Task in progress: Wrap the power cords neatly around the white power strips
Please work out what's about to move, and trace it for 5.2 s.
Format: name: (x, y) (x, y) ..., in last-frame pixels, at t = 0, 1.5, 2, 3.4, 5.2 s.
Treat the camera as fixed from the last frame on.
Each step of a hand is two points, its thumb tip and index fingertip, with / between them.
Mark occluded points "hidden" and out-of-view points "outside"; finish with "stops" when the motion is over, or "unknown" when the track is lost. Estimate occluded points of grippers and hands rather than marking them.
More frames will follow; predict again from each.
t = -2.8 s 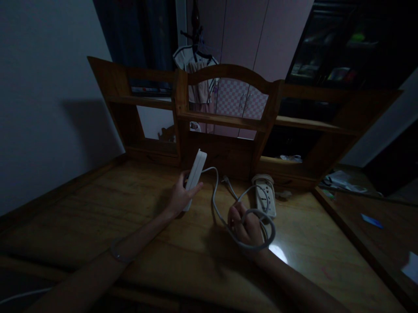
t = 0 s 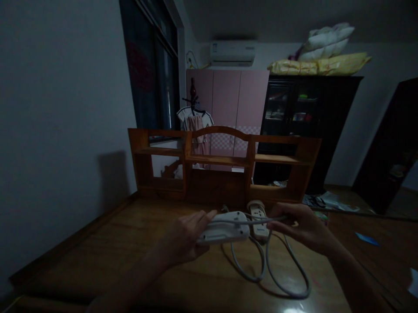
white power strip with blue sockets and cord: (221, 229) (207, 212) (210, 220) (197, 205) (219, 211)
left hand: (208, 241)/(219, 213) (210, 215)/(215, 217) (214, 217)/(219, 221) (200, 199)/(205, 199) unknown
right hand: (269, 225)/(272, 225) (234, 178)/(232, 182) (232, 189)/(234, 189) (211, 195)/(210, 201) (220, 189)/(218, 191)

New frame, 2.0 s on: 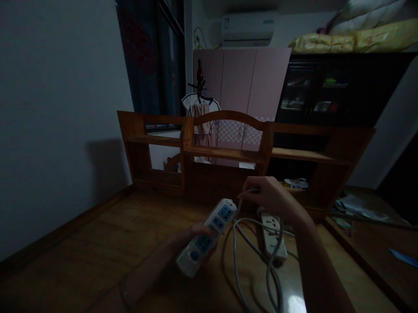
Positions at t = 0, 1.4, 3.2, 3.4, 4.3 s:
white power strip with blue sockets and cord: (207, 237) (193, 211) (221, 228) (223, 231) (203, 216)
left hand: (214, 231)/(220, 234) (197, 204)/(205, 203) unknown
right hand: (241, 195)/(244, 195) (212, 198)/(211, 206) (224, 195)/(221, 197) (220, 198)/(217, 200) (220, 203)/(219, 206)

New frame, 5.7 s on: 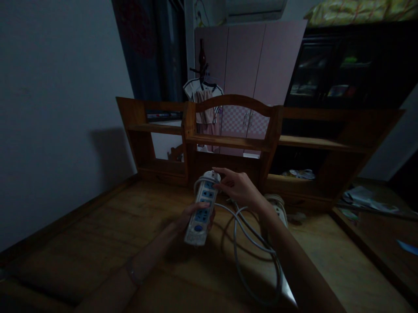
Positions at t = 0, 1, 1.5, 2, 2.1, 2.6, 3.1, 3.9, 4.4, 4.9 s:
white power strip with blue sockets and cord: (202, 210) (201, 226) (205, 228) (202, 221) (203, 213) (205, 209) (205, 211) (203, 218) stops

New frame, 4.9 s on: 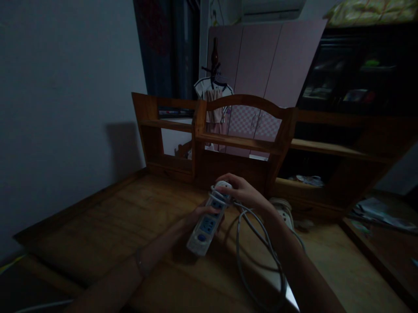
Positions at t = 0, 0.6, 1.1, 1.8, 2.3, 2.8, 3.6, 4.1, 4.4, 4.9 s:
white power strip with blue sockets and cord: (209, 219) (207, 212) (209, 210) (207, 208) (206, 208) (207, 204) (208, 209) (219, 216) (222, 222) (229, 229)
left hand: (217, 211)/(222, 213) (213, 202)/(217, 207) (216, 198)/(219, 196) (218, 200)/(218, 196) (211, 198)/(218, 202) (218, 197)/(213, 190) (223, 206)/(217, 190) (223, 221)/(224, 206) (225, 227)/(225, 216) (223, 225)/(228, 221)
right hand: (219, 189)/(217, 183) (213, 192)/(215, 174) (214, 184)/(217, 174) (221, 176)/(217, 172) (216, 194)/(212, 198) (227, 189)/(228, 194) (225, 193)/(225, 196) (229, 211)/(222, 212) (225, 221)/(222, 213) (230, 220)/(228, 215)

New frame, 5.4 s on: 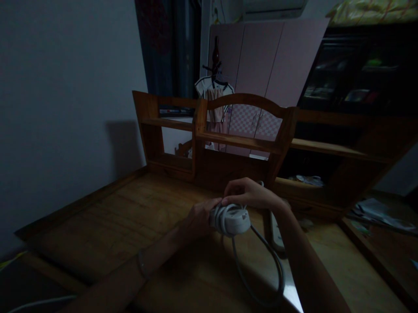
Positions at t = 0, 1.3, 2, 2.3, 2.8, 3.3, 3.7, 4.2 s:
white power strip with blue sockets and cord: (223, 218) (207, 202) (210, 210) (210, 210) (211, 209) (205, 200) (201, 198) (220, 217)
left hand: (222, 223)/(223, 202) (216, 193)/(216, 195) (221, 203)/(221, 205) (221, 204)/(220, 206) (221, 201)/(220, 204) (215, 192)/(213, 191) (212, 190)/(206, 186) unknown
right hand: (224, 203)/(225, 200) (226, 187)/(228, 189) (214, 192)/(213, 187) (214, 191)/(215, 189) (215, 190)/(217, 192) (233, 190)/(231, 191) (228, 188)/(231, 191) (214, 200)/(214, 203)

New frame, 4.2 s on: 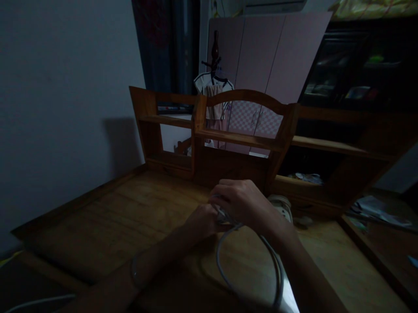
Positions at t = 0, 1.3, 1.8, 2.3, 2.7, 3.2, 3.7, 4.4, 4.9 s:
white power strip with blue sockets and cord: (220, 216) (226, 211) (211, 208) (207, 203) (206, 202) (198, 194) (210, 191) (218, 217) (224, 219)
right hand: (214, 198)/(214, 202) (228, 197)/(234, 201) (228, 190)/(230, 197) (229, 193)/(230, 197) (232, 191)/(231, 194) (228, 188)/(230, 192) (213, 203)/(215, 210) (224, 214)/(227, 206) (228, 213)/(232, 207)

